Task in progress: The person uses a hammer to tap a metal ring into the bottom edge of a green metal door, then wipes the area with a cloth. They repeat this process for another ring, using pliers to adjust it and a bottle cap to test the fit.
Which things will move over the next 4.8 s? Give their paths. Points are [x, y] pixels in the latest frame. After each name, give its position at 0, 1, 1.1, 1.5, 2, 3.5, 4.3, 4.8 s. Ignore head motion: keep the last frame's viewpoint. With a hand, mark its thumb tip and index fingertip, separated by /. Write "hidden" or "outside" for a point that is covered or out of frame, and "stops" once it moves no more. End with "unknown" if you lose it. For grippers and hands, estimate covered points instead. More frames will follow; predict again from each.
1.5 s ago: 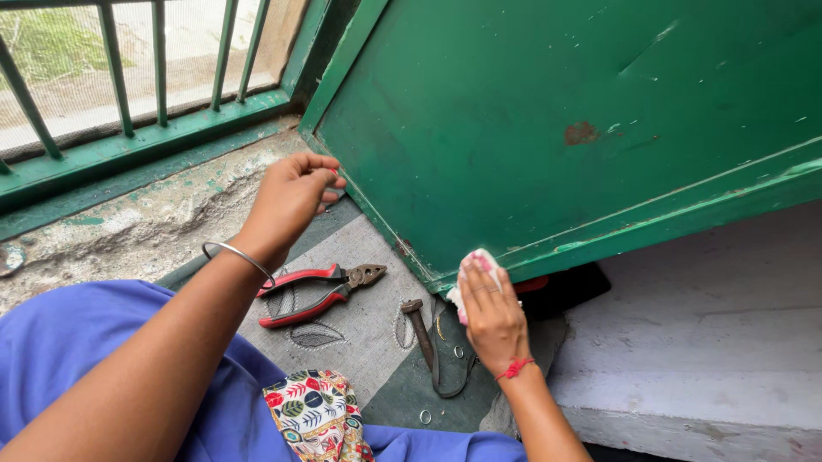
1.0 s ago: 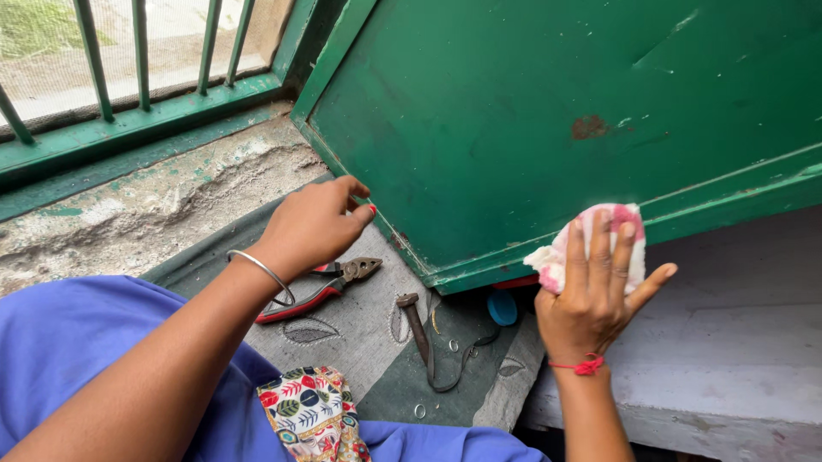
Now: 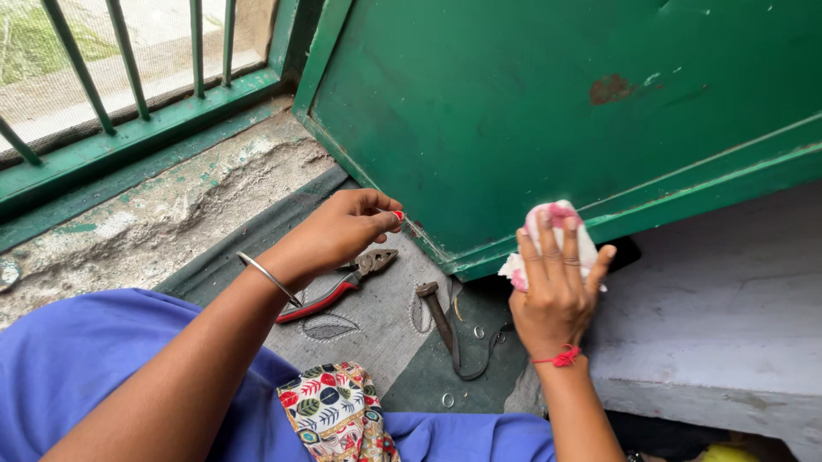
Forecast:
white and pink cloth: [552, 236] [360, 359] stops
metal punch with round head: [438, 316] [427, 311] [427, 312] [432, 288] [442, 302] [442, 310] [448, 314] [452, 317]
left hand: [396, 219]/[400, 214] [395, 223]/[400, 224] [394, 221]/[399, 222] [410, 258]/[416, 251] [442, 293]/[441, 281] [432, 302]/[435, 294] [431, 307]/[441, 294] [431, 319]/[445, 302]
right hand: [527, 266]/[523, 229] [428, 337]/[439, 316] [426, 333]/[438, 320] [421, 312]/[431, 296] [430, 307]/[445, 297] [439, 320]/[450, 317] stops

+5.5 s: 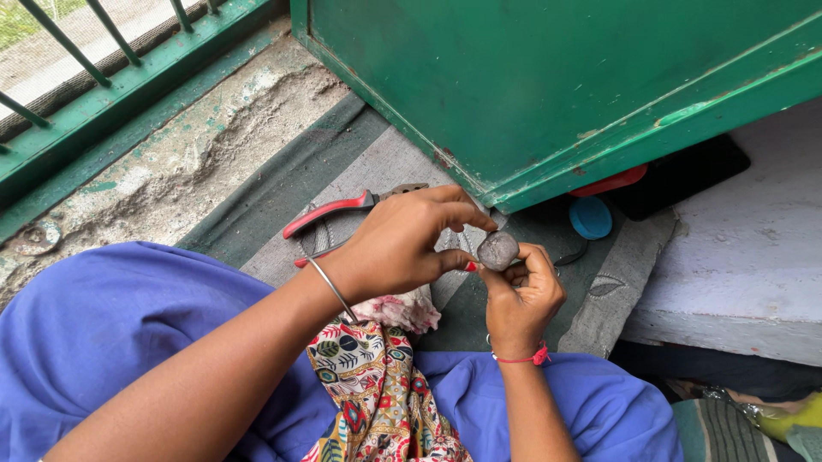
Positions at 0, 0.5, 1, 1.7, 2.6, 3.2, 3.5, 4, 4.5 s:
metal punch with round head: [498, 252] [505, 251] [505, 250] [587, 239] [510, 184] [556, 209] [562, 202] [569, 213] [573, 222]
left hand: [466, 267]/[489, 226] [480, 268]/[490, 242] [481, 264]/[488, 243] [484, 234]/[498, 191] [490, 209]/[512, 166] [532, 244]/[557, 199] [544, 234]/[566, 189] [562, 270]/[533, 163] [561, 273]/[553, 184]
right hand: [484, 261]/[498, 255] [484, 258]/[500, 258] [484, 261]/[500, 259] [574, 196]/[611, 193] [492, 191]/[515, 135] [525, 189]/[563, 178] [522, 186]/[564, 177] [552, 175]/[591, 167] [583, 177]/[590, 166]

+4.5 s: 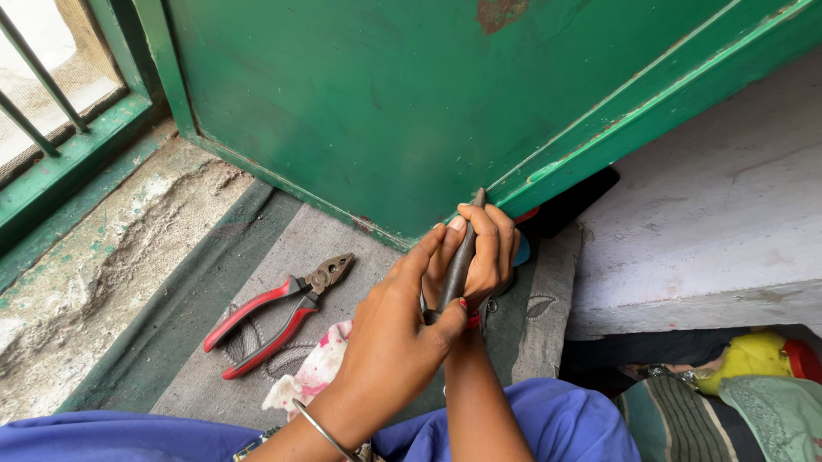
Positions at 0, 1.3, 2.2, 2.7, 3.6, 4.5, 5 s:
metal punch with round head: [460, 259] [460, 257] [462, 261] [464, 258] [438, 231] [430, 221] [432, 215]
left hand: [458, 311]/[434, 228] [459, 299]/[436, 226] [463, 316]/[438, 227] [463, 313]/[438, 227] [420, 278]/[418, 242] [392, 263]/[410, 217] [397, 255]/[407, 209]
right hand: [460, 216]/[464, 205] [447, 212]/[450, 213] [457, 212]/[467, 204] [458, 212]/[465, 204] [436, 196]/[461, 195] [433, 192]/[456, 208] [443, 188]/[464, 201]

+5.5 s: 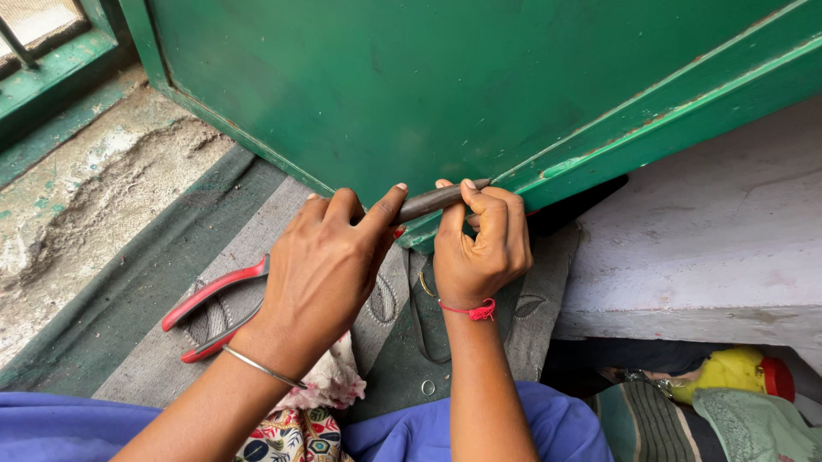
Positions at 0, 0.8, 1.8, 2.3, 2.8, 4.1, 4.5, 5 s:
metal punch with round head: [429, 201] [427, 193] [393, 223] [353, 346] [353, 340] [401, 295] stops
blue plastic cap: [510, 250] [510, 250] [510, 250] [510, 250] [510, 250] [510, 250] [520, 256] [494, 267]
left hand: [392, 233]/[402, 185] [393, 213]/[414, 174] [360, 239]/[374, 207] [332, 344]/[345, 333] [321, 337]/[336, 315] [378, 358]/[397, 329] [382, 320]/[402, 293] [421, 291]/[423, 254]
right hand: [455, 176]/[468, 188] [470, 191]/[478, 194] [421, 249]/[435, 252] [374, 359]/[388, 364] [441, 382]/[447, 350] [472, 310]/[481, 305] [496, 266]/[540, 267] [465, 270]/[498, 261]

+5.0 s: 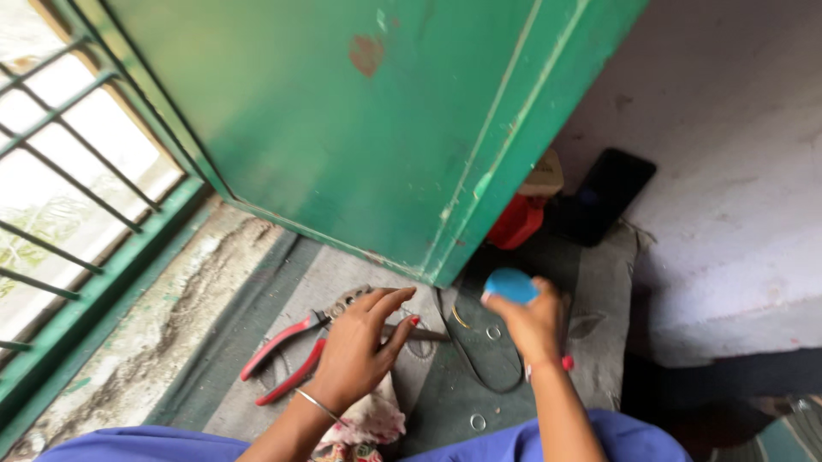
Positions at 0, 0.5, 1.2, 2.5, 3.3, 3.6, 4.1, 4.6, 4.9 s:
blue plastic cap: [511, 287] [390, 250] [424, 221] [427, 218] [442, 215] [422, 214] [358, 209] [266, 199] [177, 159]
left hand: [413, 324]/[409, 290] [390, 262]/[379, 240] [441, 224]/[407, 200] [440, 226]/[413, 191] [443, 228]/[433, 190] [425, 215]/[398, 188] [342, 200]/[339, 193] [237, 210]/[255, 187] [168, 177]/[172, 146]
right hand: [485, 297]/[526, 281] [436, 288]/[495, 242] [474, 231]/[495, 203] [468, 236]/[494, 203] [470, 234]/[495, 199] [469, 231]/[493, 200] [405, 257]/[461, 213] [247, 259]/[173, 182] [176, 198]/[88, 124]

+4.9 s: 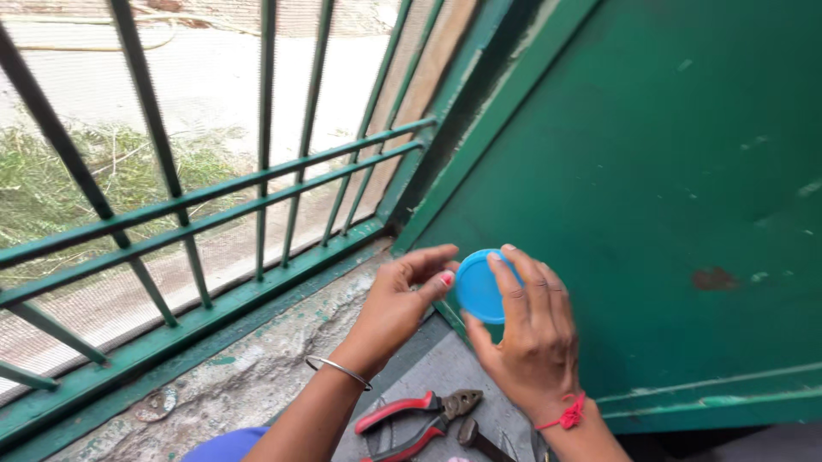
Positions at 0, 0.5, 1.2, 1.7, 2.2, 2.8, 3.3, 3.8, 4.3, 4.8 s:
white and pink cloth: [469, 459] [469, 459] [469, 459] [469, 459] [469, 459] outside [820, 456] [485, 458] [474, 451] [714, 393]
blue plastic cap: [489, 285] [447, 256] [361, 380] stops
left hand: [449, 277]/[454, 251] [360, 245]/[357, 220] [349, 265]/[352, 245] [461, 424]/[462, 407] outside/[471, 457] [465, 429]/[476, 410] [480, 427]/[496, 402] [475, 402]/[491, 375] outside/[449, 427] [464, 359]/[467, 341]
right hand: [474, 312]/[496, 254] [450, 284]/[435, 234] [443, 375]/[447, 373] outside outside outside outside/[785, 461] [559, 433]/[611, 396] [491, 450]/[500, 400] [660, 409]/[663, 368]

